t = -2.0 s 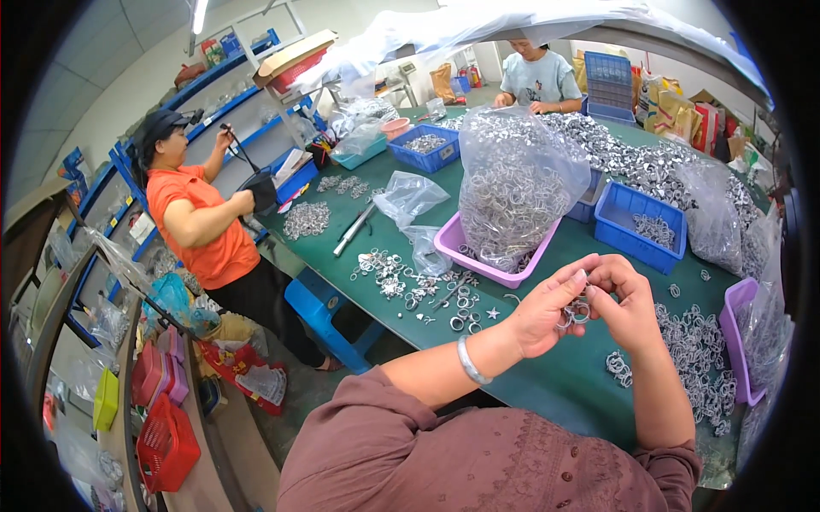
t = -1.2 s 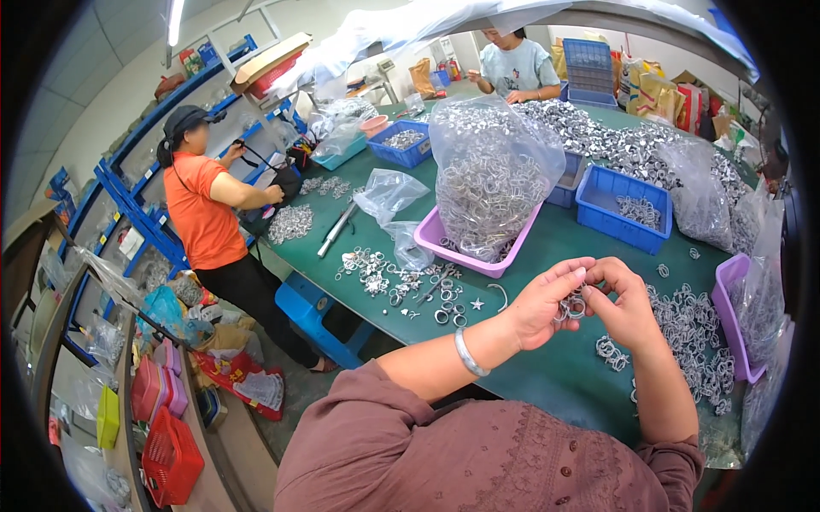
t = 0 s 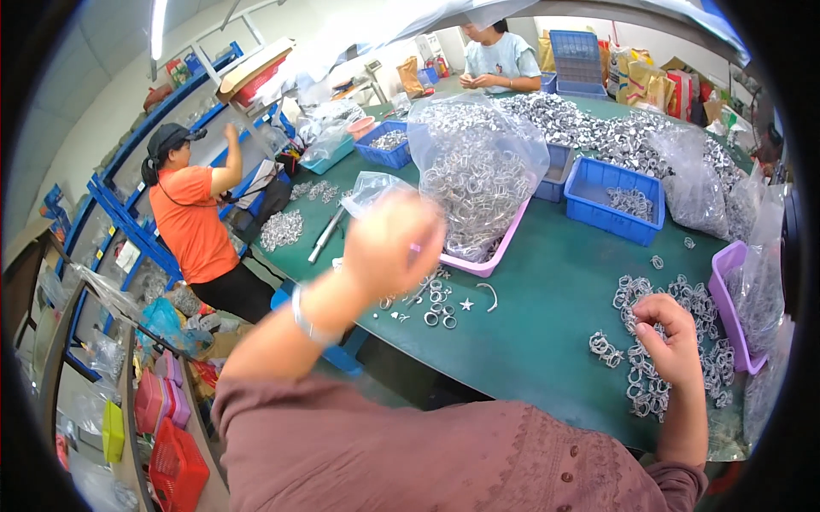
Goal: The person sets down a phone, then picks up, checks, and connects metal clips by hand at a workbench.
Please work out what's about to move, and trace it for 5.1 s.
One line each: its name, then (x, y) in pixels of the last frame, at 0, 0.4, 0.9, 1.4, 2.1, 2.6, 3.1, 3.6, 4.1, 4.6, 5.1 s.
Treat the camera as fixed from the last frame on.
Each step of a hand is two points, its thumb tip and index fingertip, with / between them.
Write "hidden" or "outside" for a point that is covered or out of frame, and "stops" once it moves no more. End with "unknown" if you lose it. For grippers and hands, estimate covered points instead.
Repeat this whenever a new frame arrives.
silver metal ring clip: (598, 343) (598, 343) (598, 343) (598, 343) (598, 343) (598, 343) (605, 327) (596, 333) (600, 323) (592, 315) (592, 316)
left hand: (437, 230)/(441, 219) (314, 449)/(308, 448) (286, 392)/(281, 394) (237, 295)/(235, 298) (261, 240)/(258, 241) (406, 402)/(400, 399) (589, 328)/(595, 314) (586, 344)/(598, 326) (589, 337)/(604, 299) (585, 320)/(598, 300) (583, 318)/(597, 301)
right hand: (642, 328)/(642, 314) (650, 335)/(650, 323) (656, 335)/(654, 324) (659, 337)/(656, 328) (653, 341)/(655, 329) (594, 360)/(607, 341) (605, 339)/(614, 327) (598, 345)/(606, 331) (608, 326)/(597, 335) (602, 323)/(588, 325) (598, 326)/(587, 325)

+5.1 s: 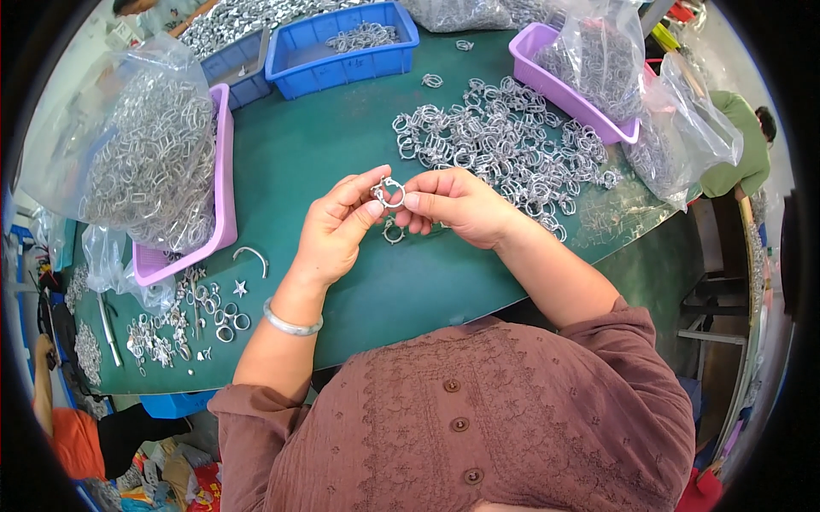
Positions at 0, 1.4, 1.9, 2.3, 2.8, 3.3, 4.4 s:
silver metal ring clip: (389, 193) (391, 190) (390, 192) (390, 191) (383, 189) (334, 183) (365, 204)
silver metal ring clip: (393, 230) (393, 230) (393, 230) (393, 230) (393, 230) (394, 231) (381, 166)
left hand: (379, 203)/(386, 170) (380, 201)/(381, 170) (380, 204)/(364, 152) (380, 202)/(363, 148) (372, 194)/(362, 152) (310, 167)/(337, 175) (369, 160)/(388, 155)
right hand: (407, 199)/(392, 205) (407, 198)/(399, 197) (410, 201)/(403, 173) (411, 199)/(403, 163) (411, 202)/(402, 170) (408, 229)/(398, 200) (396, 195)/(392, 145)

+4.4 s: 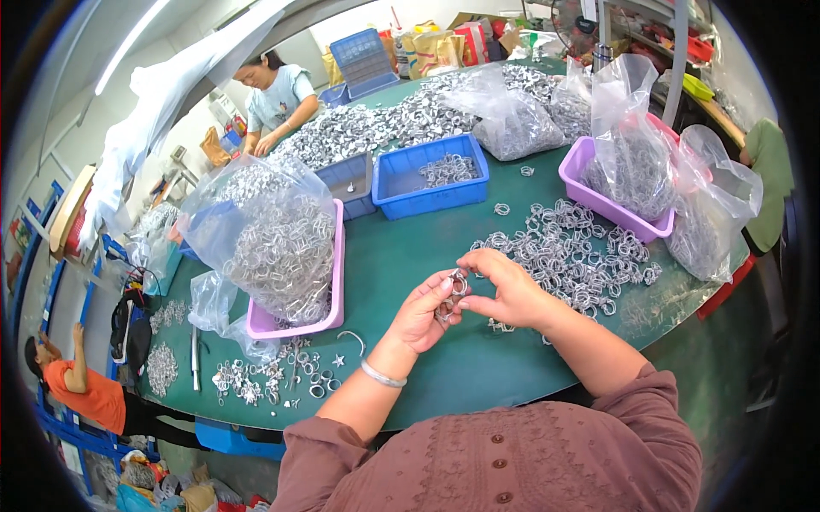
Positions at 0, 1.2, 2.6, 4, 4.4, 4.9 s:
silver metal ring clip: (445, 310) hidden (456, 286) (458, 296) stops
silver metal ring clip: (457, 283) (465, 285) (473, 261) stops
left hand: (449, 278)/(463, 274) (465, 284)/(478, 274) (451, 250)/(471, 259) (464, 273)/(470, 261) stops
right hand: (466, 304)/(464, 268) (481, 289)/(472, 273) (484, 271)/(476, 253) (484, 273)/(482, 263) stops

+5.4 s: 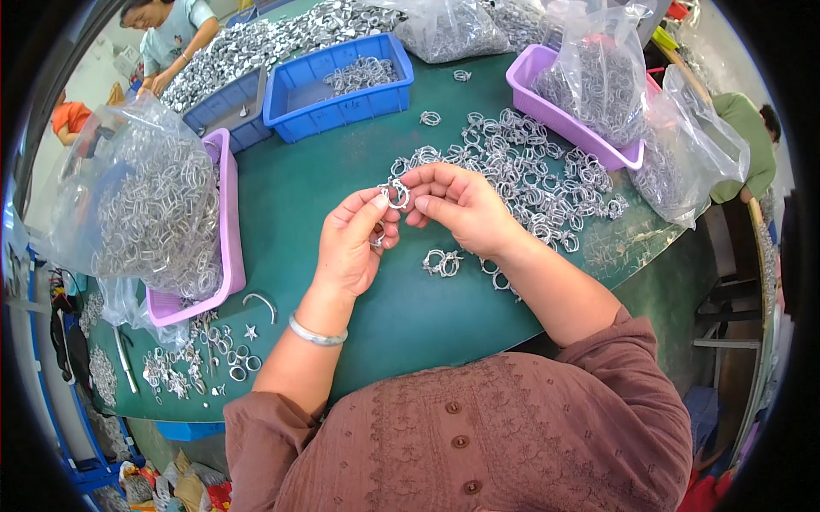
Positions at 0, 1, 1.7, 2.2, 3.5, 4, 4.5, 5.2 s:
silver metal ring clip: (377, 236) (380, 234) (367, 227) (353, 220) (382, 241) stops
silver metal ring clip: (396, 195) (392, 197) (368, 199) (355, 205) (388, 229) stops
left hand: (381, 198)/(390, 194) (373, 197)/(398, 187) (347, 195)/(375, 177) (340, 183)/(351, 171) (388, 197)/(403, 207) (392, 201)/(405, 205) (390, 198)/(406, 209) (384, 194)/(403, 209)
right hand: (416, 200)/(403, 184) (413, 213)/(411, 193) (445, 182)/(438, 168) (417, 189)/(411, 185) (430, 200)/(424, 198) (434, 196)/(428, 199) (432, 204)/(428, 208) (426, 209)/(423, 206)

